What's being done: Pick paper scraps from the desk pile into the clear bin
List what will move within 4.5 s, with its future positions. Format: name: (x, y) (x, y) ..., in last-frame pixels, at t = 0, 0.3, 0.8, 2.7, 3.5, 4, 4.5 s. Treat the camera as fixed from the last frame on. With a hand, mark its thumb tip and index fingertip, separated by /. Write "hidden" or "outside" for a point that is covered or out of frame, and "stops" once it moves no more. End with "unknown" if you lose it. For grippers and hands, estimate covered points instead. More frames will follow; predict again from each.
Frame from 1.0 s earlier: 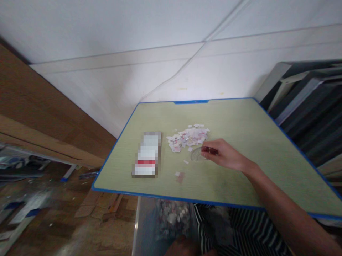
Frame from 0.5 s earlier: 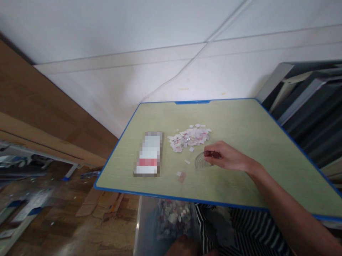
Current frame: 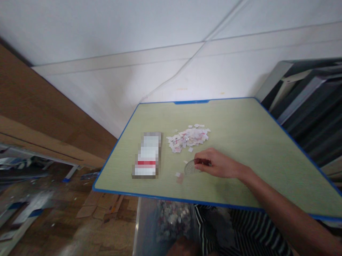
clear plastic protractor: (193, 167) (197, 159) (197, 155) (193, 139) (197, 143) (195, 144) (198, 148)
right hand: (195, 165)/(202, 170) (199, 157)/(203, 162) (199, 155)/(202, 160) (196, 140)/(196, 144) (200, 144)/(202, 149) (197, 146)/(201, 152) (200, 147)/(204, 153)

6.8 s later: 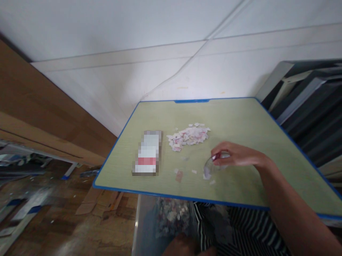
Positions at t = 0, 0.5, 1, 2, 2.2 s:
clear plastic protractor: (212, 164) (208, 160) (216, 178) (196, 152) (187, 157)
small clump of white paper scraps: (207, 174) (208, 176) (215, 193) hidden hidden
right hand: (210, 162)/(215, 166) (211, 160)/(213, 162) (218, 177)/(225, 182) (201, 154)/(204, 162) (192, 158)/(195, 165)

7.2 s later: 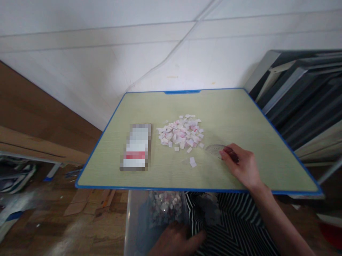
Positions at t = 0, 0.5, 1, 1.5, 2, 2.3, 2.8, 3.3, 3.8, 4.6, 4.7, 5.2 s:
clear plastic protractor: (216, 151) (212, 157) (206, 163) (213, 156) (217, 151) (216, 152) (212, 137) (215, 149) (205, 150) (212, 160) (218, 162) (220, 168)
small clump of white paper scraps: (193, 162) (193, 162) (192, 163) (202, 158) (204, 157) (204, 157) (204, 157) (204, 157) (204, 157) (207, 162) (212, 171) (213, 173)
right hand: (220, 153)/(223, 158) (217, 155)/(224, 164) (212, 163)/(216, 169) (217, 157)/(221, 164) (221, 153)/(224, 160) (220, 153)/(225, 162) (216, 139)/(212, 140) (219, 149)/(216, 154) (209, 150)/(206, 154) (222, 160)/(215, 164) (223, 161)/(217, 165) (227, 167)/(220, 170)

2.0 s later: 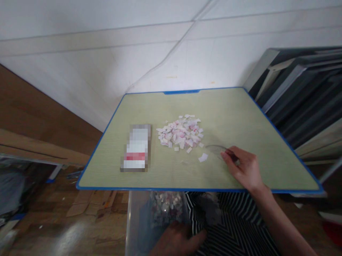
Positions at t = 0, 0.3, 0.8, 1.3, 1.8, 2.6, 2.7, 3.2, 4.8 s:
clear plastic protractor: (216, 151) (216, 152) (212, 137) (214, 149) (205, 150) (212, 160) (217, 161) (219, 167) (209, 141)
small clump of white paper scraps: (203, 158) (203, 158) (203, 158) (203, 158) (203, 158) (206, 161) (211, 170) (213, 172) hidden
right hand: (220, 152)/(224, 160) (220, 153)/(224, 161) (216, 139)/(211, 140) (218, 149)/(215, 154) (208, 150)/(205, 153) (221, 160)/(214, 164) (222, 160)/(217, 165) (227, 167)/(220, 169) (214, 142)/(212, 147)

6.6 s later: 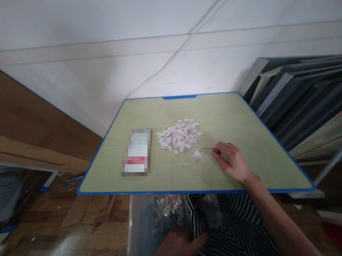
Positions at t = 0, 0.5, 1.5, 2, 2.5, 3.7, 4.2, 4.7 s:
clear plastic protractor: (209, 151) (216, 149) (218, 146) (221, 148) (220, 147) (226, 186) (229, 150) (192, 161)
pink and white paper scraps: (197, 154) (203, 151) (206, 149) (211, 144) (212, 151) (224, 191) hidden hidden
right hand: (214, 151)/(214, 157) (220, 148)/(222, 154) (223, 147)/(225, 153) (226, 148)/(229, 155) (225, 148)/(223, 152) (235, 186)/(232, 191) (232, 151)/(235, 159) (199, 159)/(201, 165)

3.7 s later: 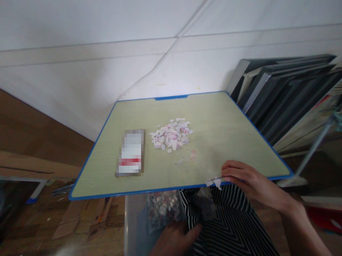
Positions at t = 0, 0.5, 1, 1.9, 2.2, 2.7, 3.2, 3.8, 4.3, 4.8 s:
clear plastic protractor: (217, 179) (218, 146) (185, 158) (186, 149) (186, 149) (180, 151) (180, 150) (213, 158) (215, 172) (216, 166)
single pale paper scrap: hidden hidden hidden (170, 151) (170, 151) (170, 151) (170, 152) (203, 165) (208, 178) hidden
left hand: (186, 245)/(199, 226) (186, 243)/(200, 226) (190, 236)/(202, 225) (194, 243)/(203, 228) (194, 243)/(202, 229) (194, 243)/(203, 228) (192, 241)/(199, 230) (193, 242)/(201, 228) (189, 243)/(202, 227) (190, 236)/(201, 226)
right hand: (224, 178)/(222, 183) (221, 146)/(224, 153) (192, 156)/(194, 162) (190, 152)/(193, 155) (189, 151)/(191, 155) (186, 151)/(186, 154) (185, 149)/(185, 153) (213, 154)/(218, 161) (219, 169)/(223, 178) (221, 165)/(225, 172)

